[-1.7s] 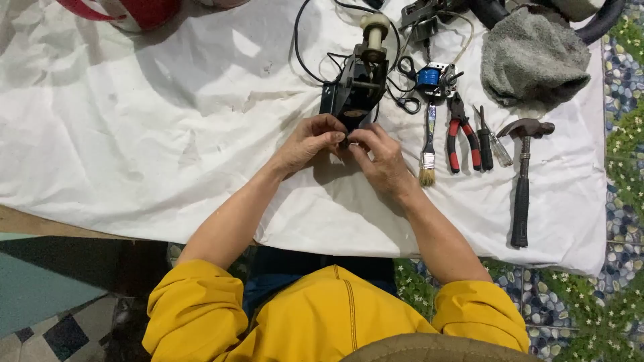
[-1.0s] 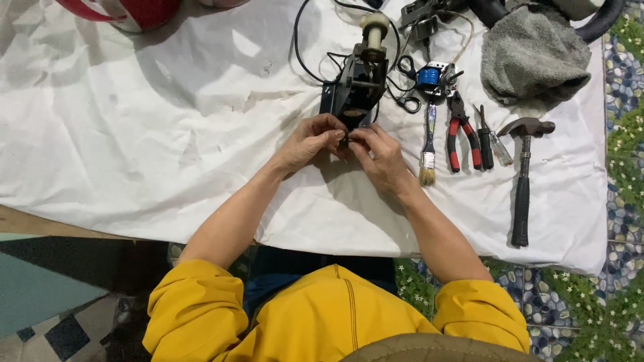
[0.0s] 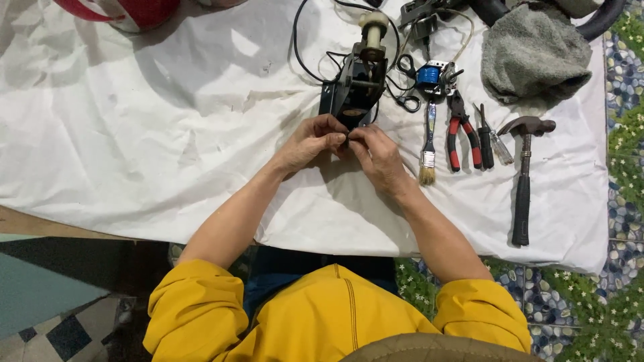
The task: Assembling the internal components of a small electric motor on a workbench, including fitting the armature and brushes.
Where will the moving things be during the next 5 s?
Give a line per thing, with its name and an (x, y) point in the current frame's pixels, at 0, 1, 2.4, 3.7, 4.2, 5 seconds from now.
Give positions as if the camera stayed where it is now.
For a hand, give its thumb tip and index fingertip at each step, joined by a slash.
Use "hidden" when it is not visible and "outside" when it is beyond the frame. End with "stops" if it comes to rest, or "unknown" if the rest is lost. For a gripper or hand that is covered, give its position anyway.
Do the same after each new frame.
small black knob screw: (345, 141) (348, 141) (349, 139) (332, 85) stops
left hand: (346, 136)/(345, 130) (348, 142)/(345, 131) (350, 141)/(348, 131) (334, 93)/(330, 73) stops
right hand: (351, 140)/(350, 133) (353, 141)/(353, 137) (354, 140)/(354, 135) (368, 100)/(382, 65) (371, 95)/(385, 69) (366, 98)/(383, 69)

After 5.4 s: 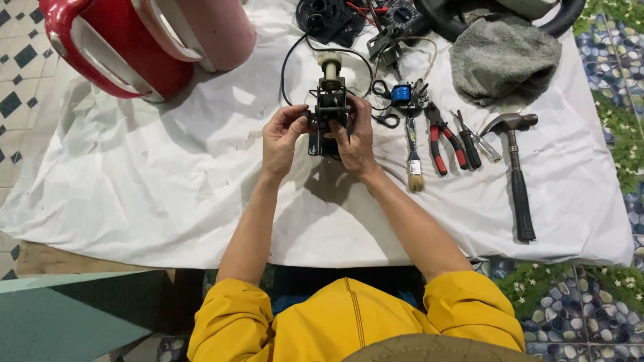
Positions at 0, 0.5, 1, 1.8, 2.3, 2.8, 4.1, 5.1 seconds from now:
left hand: (305, 117)/(304, 105) (311, 116)/(308, 103) (317, 124)/(311, 108) (313, 128)/(311, 104) (311, 118)/(312, 107) (312, 133)/(311, 108) (309, 110)/(309, 114) (308, 129)/(305, 97)

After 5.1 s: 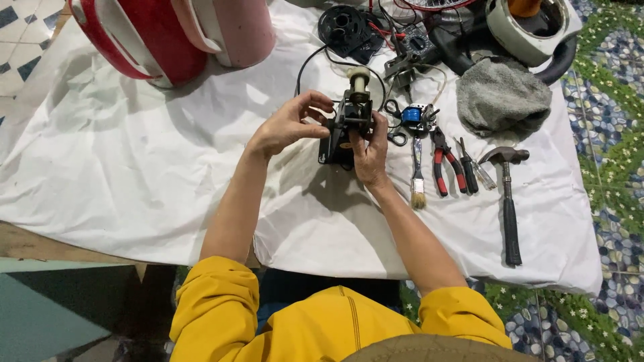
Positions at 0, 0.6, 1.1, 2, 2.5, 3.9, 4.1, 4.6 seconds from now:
left hand: (330, 135)/(330, 103) (332, 118)/(328, 123) (333, 134)/(330, 114) (333, 136)/(330, 117) (332, 132)/(332, 111) (329, 112)/(326, 122) (334, 138)/(333, 116) (332, 127)/(330, 109)
right hand: (355, 130)/(366, 111) (355, 129)/(365, 109) (355, 129)/(367, 109) (372, 123)/(363, 113) stops

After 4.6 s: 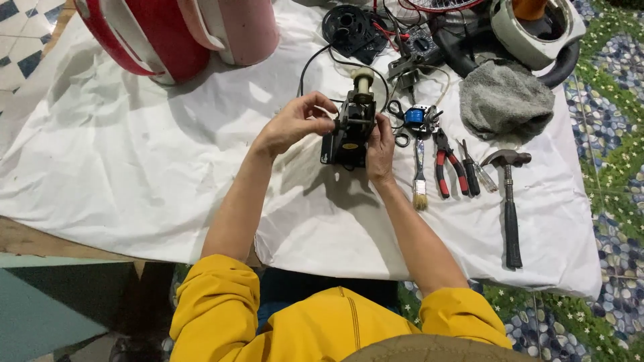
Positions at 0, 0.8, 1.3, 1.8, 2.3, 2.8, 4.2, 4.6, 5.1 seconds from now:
left hand: (335, 127)/(334, 109) (338, 131)/(335, 108) (332, 114)/(330, 109) (335, 113)/(332, 115) (338, 118)/(335, 111) (340, 126)/(339, 111) (339, 121)/(334, 126) (335, 111)/(331, 121) (339, 116)/(334, 128)

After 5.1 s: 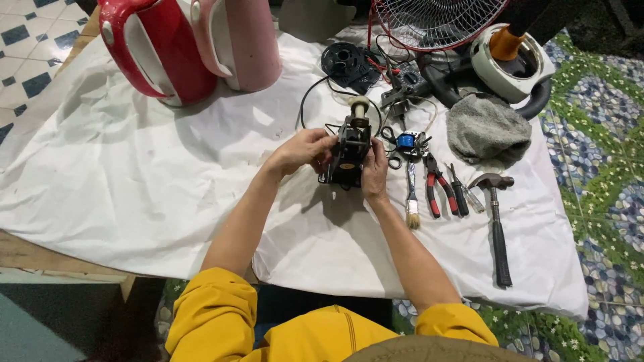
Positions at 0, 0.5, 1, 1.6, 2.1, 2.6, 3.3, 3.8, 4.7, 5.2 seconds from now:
left hand: (339, 138)/(333, 149) (340, 141)/(333, 150) (338, 147)/(336, 144) (337, 162)/(336, 139) (338, 159)/(335, 138) (341, 154)/(336, 143) (342, 151)/(337, 146) (341, 153)/(336, 145) (339, 151)/(336, 147) (338, 147)/(338, 147)

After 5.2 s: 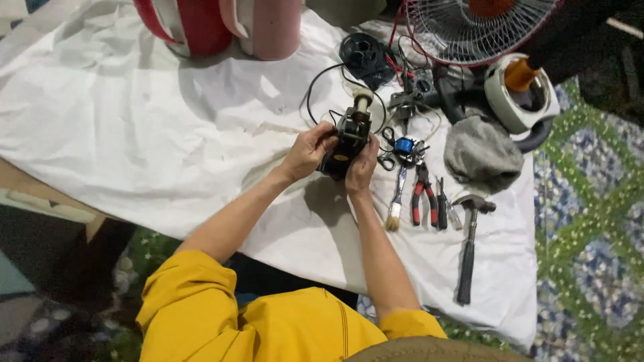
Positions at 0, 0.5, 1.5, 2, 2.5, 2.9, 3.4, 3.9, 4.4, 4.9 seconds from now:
left hand: (338, 138)/(337, 138) (333, 132)/(335, 134) (326, 138)/(328, 136) (330, 136)/(328, 131) (341, 135)/(341, 124) (344, 134)/(347, 129) (346, 135)/(347, 135) stops
right hand: (370, 144)/(362, 130) (368, 149)/(363, 133) (394, 153)/(394, 157) (395, 170)/(408, 171) (381, 138)/(372, 147) (370, 139)/(364, 150) (367, 140)/(365, 157) (368, 138)/(366, 153) (370, 138)/(366, 151) (366, 140)/(366, 158)

